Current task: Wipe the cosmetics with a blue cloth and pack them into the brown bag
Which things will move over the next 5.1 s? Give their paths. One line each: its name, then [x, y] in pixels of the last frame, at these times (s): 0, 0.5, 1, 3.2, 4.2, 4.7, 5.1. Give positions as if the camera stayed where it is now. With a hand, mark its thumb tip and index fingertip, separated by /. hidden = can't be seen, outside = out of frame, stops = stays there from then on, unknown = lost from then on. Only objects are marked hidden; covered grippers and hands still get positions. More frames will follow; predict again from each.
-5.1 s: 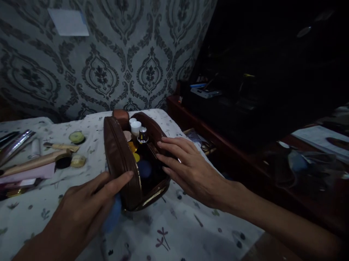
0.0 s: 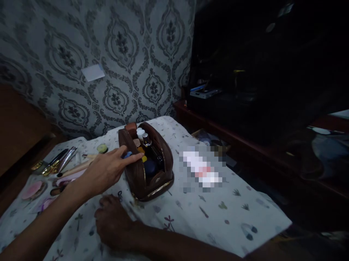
blue cloth: [127, 155] hidden hidden hidden [78, 214] [88, 189] [85, 184]
pink tube with silver cap: [68, 178] [68, 178] [68, 178] [75, 174] [92, 211] [92, 205] [90, 201]
left hand: [120, 162]/[140, 154] [114, 165]/[124, 157] [115, 173]/[128, 156] [64, 177]/[66, 172] [80, 195]/[81, 202] [89, 184]/[89, 186] [83, 181]/[84, 183]
right hand: [97, 227]/[99, 222] [96, 225]/[99, 223] [98, 222]/[94, 220] [96, 223]/[96, 223] [90, 224]/[92, 196] [99, 219]/[91, 198] [97, 210]/[93, 201]

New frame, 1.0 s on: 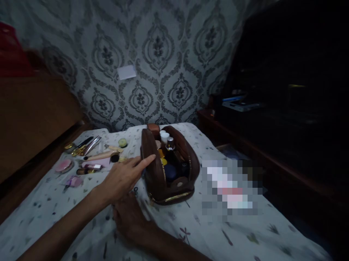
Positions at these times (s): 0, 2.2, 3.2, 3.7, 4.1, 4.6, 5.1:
blue cloth: hidden hidden [101, 198] [108, 177] [106, 172] [95, 175] [85, 177]
pink tube with silver cap: [95, 163] [97, 161] [106, 201] [106, 195] [104, 191] [105, 184] [113, 177]
left hand: [138, 169]/[152, 156] [89, 161]/[90, 157] [105, 182]/[103, 188] [110, 173]/[109, 175] [104, 169]/[104, 171] [89, 172]/[96, 168] [78, 173]/[86, 169]
right hand: [114, 211]/[110, 208] [112, 211]/[112, 211] [107, 211]/[112, 185] [115, 209]/[111, 187] [115, 200]/[112, 190] [119, 190]/[119, 179] [124, 187]/[125, 174]

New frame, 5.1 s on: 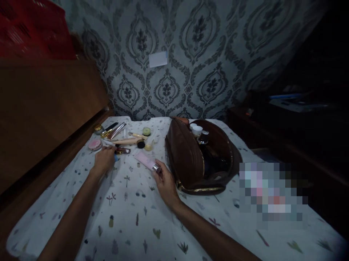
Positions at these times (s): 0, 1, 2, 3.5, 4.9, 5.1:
blue cloth: [116, 157] [123, 162] [142, 175] [138, 175] [133, 172] [133, 173]
amber bottle with black collar and gold cap: [119, 152] [126, 151] [150, 170] [144, 182] [152, 168] [153, 169]
left hand: [111, 153]/[117, 151] [126, 153]/[127, 152] [144, 163]/[148, 161] [147, 165]/[146, 171] [142, 159]/[139, 167] [142, 160]/[140, 167]
right hand: [154, 172]/[154, 160] [154, 176]/[149, 167] [149, 177]/[146, 173] [142, 185]/[142, 182] [150, 172]/[149, 167] [150, 172]/[148, 167]

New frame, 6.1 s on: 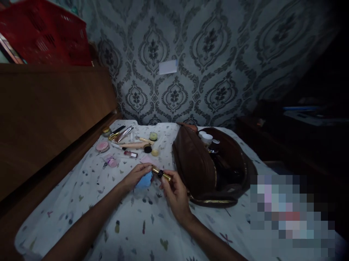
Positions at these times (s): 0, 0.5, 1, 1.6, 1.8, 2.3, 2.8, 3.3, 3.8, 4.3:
blue cloth: [144, 181] [157, 193] [201, 194] [205, 195] [204, 195] [205, 196] [204, 196] [204, 195] [203, 197] [183, 199]
amber bottle with black collar and gold cap: [161, 173] [178, 181] [271, 166] [227, 153] [223, 155] hidden hidden hidden hidden hidden
left hand: [154, 167]/[157, 172] [167, 170]/[172, 182] [200, 181]/[221, 176] [199, 184]/[222, 175] [201, 184]/[221, 176] [201, 185]/[219, 176] [201, 185]/[219, 176] [199, 184]/[220, 176] [202, 185]/[218, 176] [182, 188]/[197, 180]
right hand: [163, 177]/[163, 173] [184, 185]/[181, 179] [283, 166]/[277, 155] [230, 156]/[227, 152] [226, 156]/[223, 154] [216, 152]/[210, 150] [214, 153]/[208, 152] [208, 151]/[203, 152] [213, 152]/[204, 152] [201, 218]/[213, 231]

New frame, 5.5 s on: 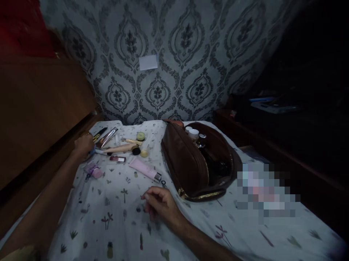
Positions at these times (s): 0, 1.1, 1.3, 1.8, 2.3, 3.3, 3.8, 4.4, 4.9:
blue cloth: [92, 152] [148, 186] [146, 189] [141, 185] [139, 184] [139, 184] [141, 187] [143, 187] [136, 192]
shiny gold bottle: [95, 138] [156, 209] [152, 206] [150, 197] [152, 200] [152, 185] [152, 181] [157, 195] [155, 189]
left hand: [98, 141]/[95, 143] [155, 186]/[153, 182] [152, 186]/[148, 186] [148, 178]/[144, 171] [144, 177]/[142, 180] [144, 175]/[144, 175] [150, 188]/[152, 180] [152, 188]/[154, 195] [143, 178]/[140, 198]
right hand: [143, 192]/[143, 201] [144, 201]/[148, 202] [141, 212]/[154, 212] [143, 204]/[145, 195] [152, 195]/[145, 198] [151, 193]/[150, 182] [147, 196]/[147, 175] [152, 190]/[152, 185] [157, 190]/[151, 182]

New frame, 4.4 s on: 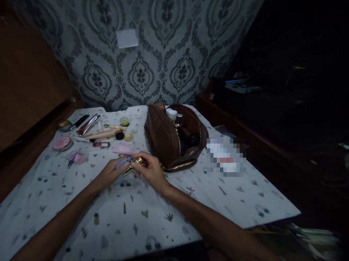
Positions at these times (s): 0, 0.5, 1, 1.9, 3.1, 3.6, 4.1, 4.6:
blue cloth: [123, 162] [115, 167] [145, 142] [169, 140] [169, 141] [168, 141] [160, 146] hidden
shiny gold bottle: [134, 165] [131, 161] [168, 142] [183, 127] [177, 130] hidden hidden hidden
left hand: [131, 162]/[134, 169] [122, 153]/[121, 171] [153, 134]/[150, 141] [164, 146]/[182, 139] [163, 146]/[182, 139] [163, 146]/[181, 140] [151, 153]/[170, 145] [113, 150]/[116, 147]
right hand: [130, 163]/[131, 160] [133, 161]/[129, 156] [179, 143]/[179, 136] [188, 126]/[182, 124] [178, 130]/[175, 131] [178, 128]/[176, 132] [178, 121]/[176, 127] [133, 207]/[131, 200]

